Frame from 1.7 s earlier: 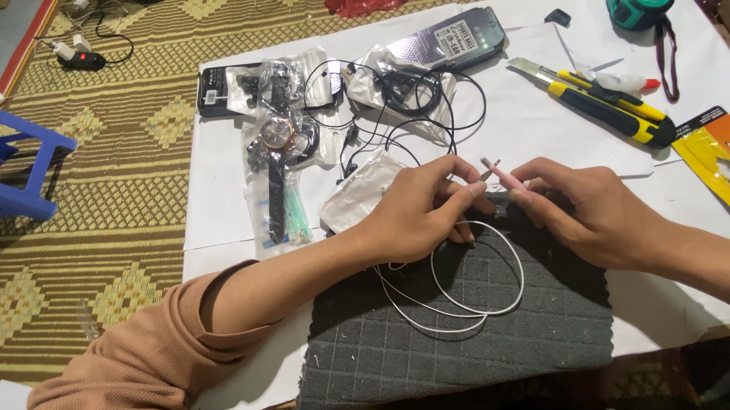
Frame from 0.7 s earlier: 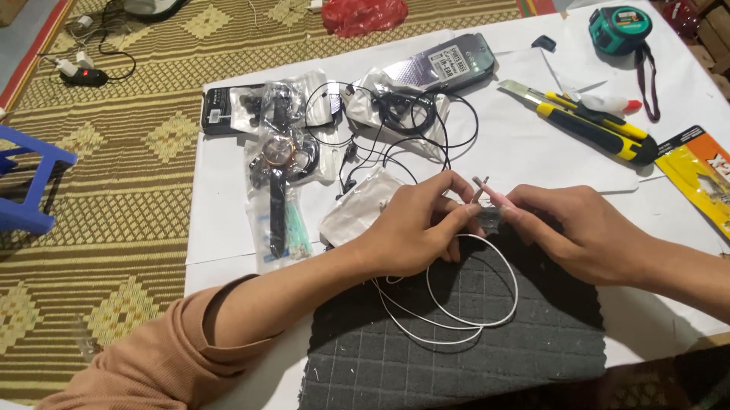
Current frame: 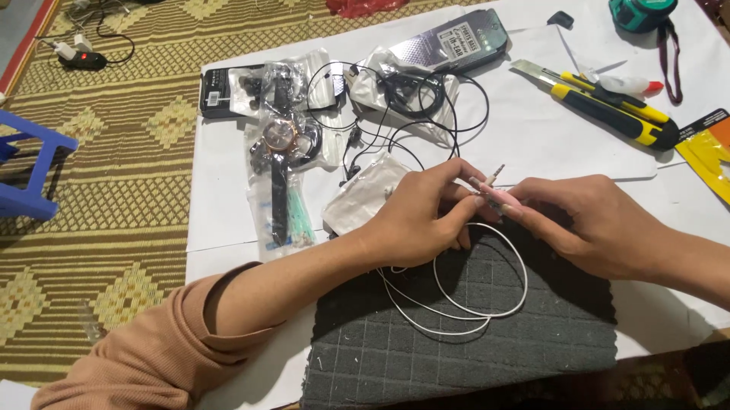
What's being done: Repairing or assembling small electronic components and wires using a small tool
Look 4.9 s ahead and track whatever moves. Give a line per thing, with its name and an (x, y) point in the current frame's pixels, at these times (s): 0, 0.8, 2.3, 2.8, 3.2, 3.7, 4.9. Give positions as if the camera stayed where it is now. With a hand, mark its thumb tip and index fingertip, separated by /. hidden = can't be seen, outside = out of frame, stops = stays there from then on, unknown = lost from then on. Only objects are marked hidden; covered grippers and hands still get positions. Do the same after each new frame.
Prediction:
small pink craft knife: (504, 198) (505, 205) (520, 180) (526, 177) (521, 175) (522, 177) (505, 164)
left hand: (477, 202)/(484, 192) (496, 201)/(486, 208) (492, 203)/(493, 192) (489, 197)/(483, 200) (492, 197)/(483, 200) (487, 192)/(480, 199) (490, 199)/(473, 200)
right hand: (514, 214)/(501, 213) (509, 220)/(525, 228) (525, 191)/(533, 214) (536, 183)/(526, 205) (532, 182)/(544, 213) (529, 184)/(551, 218) (483, 168)/(494, 191)

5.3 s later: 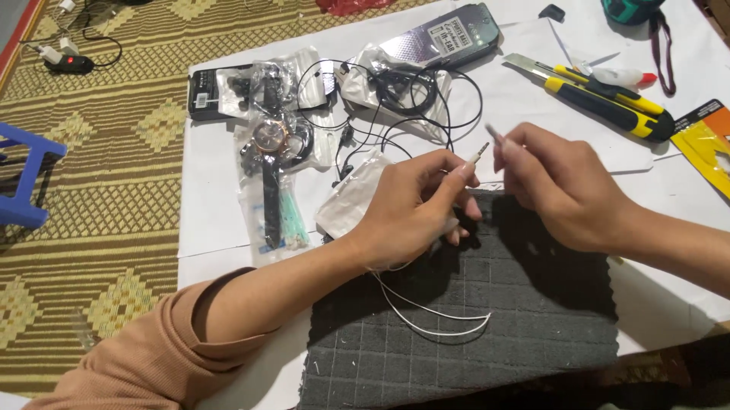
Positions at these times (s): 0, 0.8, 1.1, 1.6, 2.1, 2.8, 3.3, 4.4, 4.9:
small pink craft knife: (502, 142) (504, 160) (514, 151) (509, 170) (512, 180) (525, 164) (512, 149) (506, 179) (516, 186)
white cable with audio jack: (447, 225) (414, 241) (414, 238) (414, 237) (413, 235) (415, 236) (413, 237) (417, 234) (497, 285)
left hand: (472, 167)/(474, 188) (479, 175)/(485, 196) (477, 172)/(484, 192) (478, 173)/(485, 188) (479, 175)/(485, 190) (482, 176)/(487, 195) (481, 174)/(485, 196) (492, 180)/(486, 188) (484, 173)/(492, 190)
right hand: (508, 151)/(502, 173) (516, 175)/(496, 165) (520, 164)/(506, 150) (518, 184)/(496, 158) (510, 197)/(522, 183) (521, 180)/(518, 168) (533, 158)/(515, 165) (512, 184)/(510, 198) (514, 194)/(518, 206)

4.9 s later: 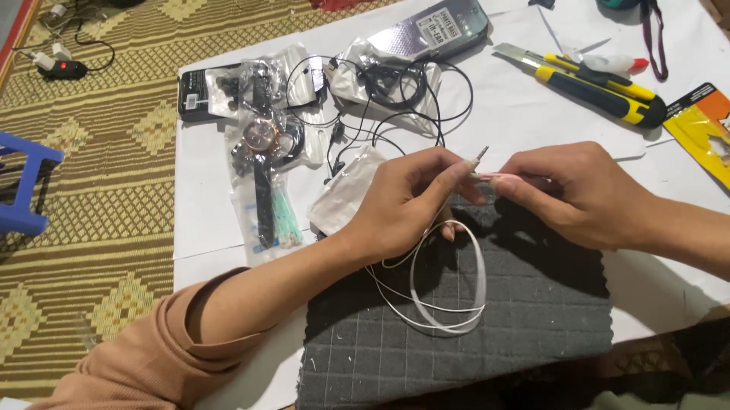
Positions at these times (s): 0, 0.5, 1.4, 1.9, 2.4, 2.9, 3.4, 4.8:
small pink craft knife: (502, 179) (506, 177) (519, 167) (503, 162) (506, 163) (504, 166) (497, 172) (491, 188)
white cable with audio jack: (481, 279) (478, 274) (503, 284) stops
left hand: (466, 168)/(475, 184) (470, 168)/(475, 184) (476, 180)/(477, 174) (471, 180)/(479, 168) (472, 182)/(481, 167) (473, 182)/(482, 163) (473, 185)/(489, 164) (485, 191)/(487, 194)
right hand: (500, 187)/(504, 199) (501, 186)/(506, 196) (506, 178)/(510, 177) (508, 176)/(499, 167) (509, 178)/(500, 164) (501, 183)/(495, 166) (501, 182)/(485, 180) (502, 208)/(480, 176)

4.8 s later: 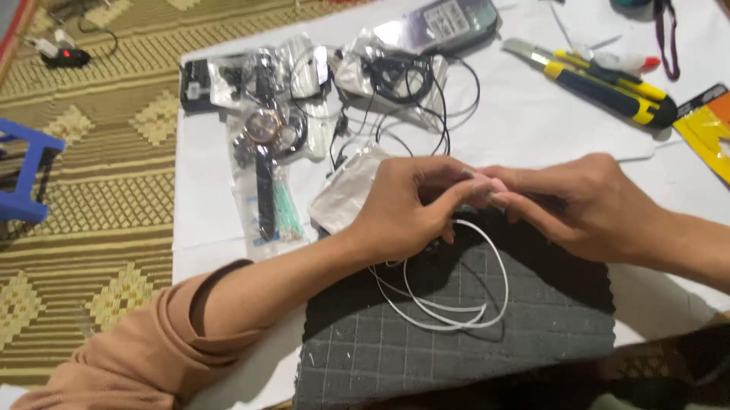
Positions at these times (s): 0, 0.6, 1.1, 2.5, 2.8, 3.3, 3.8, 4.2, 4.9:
small pink craft knife: (494, 186) (495, 186) (497, 180) (503, 167) (493, 174) (496, 179) (513, 157) (526, 135) (496, 179)
left hand: (488, 188)/(490, 191) (483, 183)/(487, 189) (483, 185)/(493, 182) (466, 188)/(465, 122) (471, 190)/(468, 127) (471, 185)/(466, 122) (478, 186)/(486, 180) (474, 180)/(479, 177) (472, 183)/(481, 173)
right hand: (504, 206)/(483, 173) (502, 200)/(471, 180) (505, 193)/(477, 170) (500, 181)/(479, 154) (494, 190)/(472, 166) (488, 197)/(477, 178) (501, 173)/(497, 163) (518, 147)/(510, 163) (493, 191)/(480, 172)

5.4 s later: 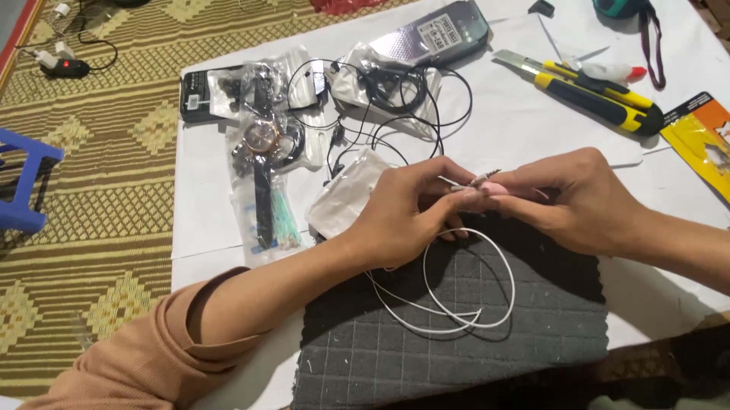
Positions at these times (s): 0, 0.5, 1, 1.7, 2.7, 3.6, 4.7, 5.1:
small pink craft knife: (493, 189) (493, 188) (497, 182) (503, 171) (515, 172) (508, 192) (536, 140) (516, 160)
white cable with audio jack: (512, 281) (502, 284) (498, 288) (511, 283) (512, 286) (506, 289) (518, 282) (520, 274)
left hand: (479, 198)/(478, 193) (473, 204)/(477, 192) (472, 208)/(483, 177) (476, 200)/(489, 163) (475, 201)/(493, 164) (482, 204)/(493, 189) (484, 200)/(495, 201) (476, 185)/(488, 187)
right hand: (490, 201)/(479, 185) (494, 194)/(474, 183) (496, 188)/(479, 196) (501, 177)/(499, 205) (520, 193)/(495, 170) (505, 210)/(496, 188) (498, 151)/(505, 162) (494, 159)/(475, 178)

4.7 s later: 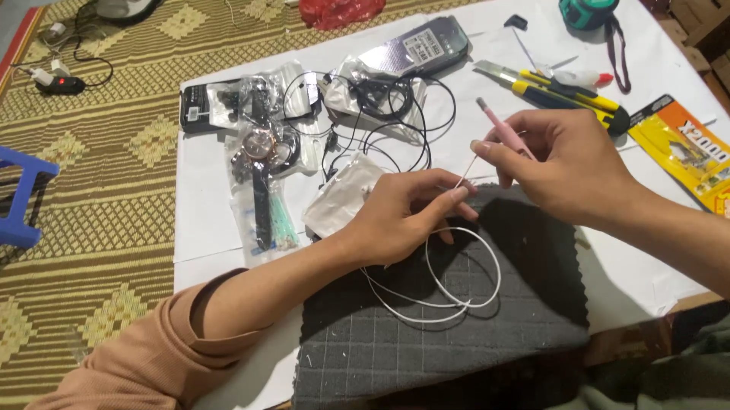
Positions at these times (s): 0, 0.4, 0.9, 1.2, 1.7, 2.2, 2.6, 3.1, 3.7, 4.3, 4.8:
small pink craft knife: (510, 138) (492, 156) (479, 179) (483, 180) (479, 178) (488, 190) (481, 192) (480, 191) (479, 190) (494, 209) (496, 203)
white cable with audio jack: (498, 269) (501, 262) (499, 255) (499, 259) (481, 265) (487, 258) (489, 259) (485, 252) (477, 257) (489, 262) (486, 253)
left hand: (464, 194)/(475, 195) (457, 180)/(469, 183) (458, 188)/(469, 175) (462, 192)/(471, 173) (461, 195)/(474, 165) (465, 198)/(477, 176) (464, 199)/(478, 179) (461, 192)/(464, 184) (461, 189)/(461, 191) (466, 191)/(471, 190) (464, 187)/(469, 187)
right hand: (476, 148)/(483, 159) (473, 156)/(457, 175) (482, 195)/(490, 175) (488, 195)/(499, 173) (478, 189)/(474, 175) (485, 200)/(490, 170) (482, 205)/(485, 176) (481, 202)/(486, 180) (477, 199)/(484, 181) (487, 188)/(496, 178) (493, 171)/(503, 159)

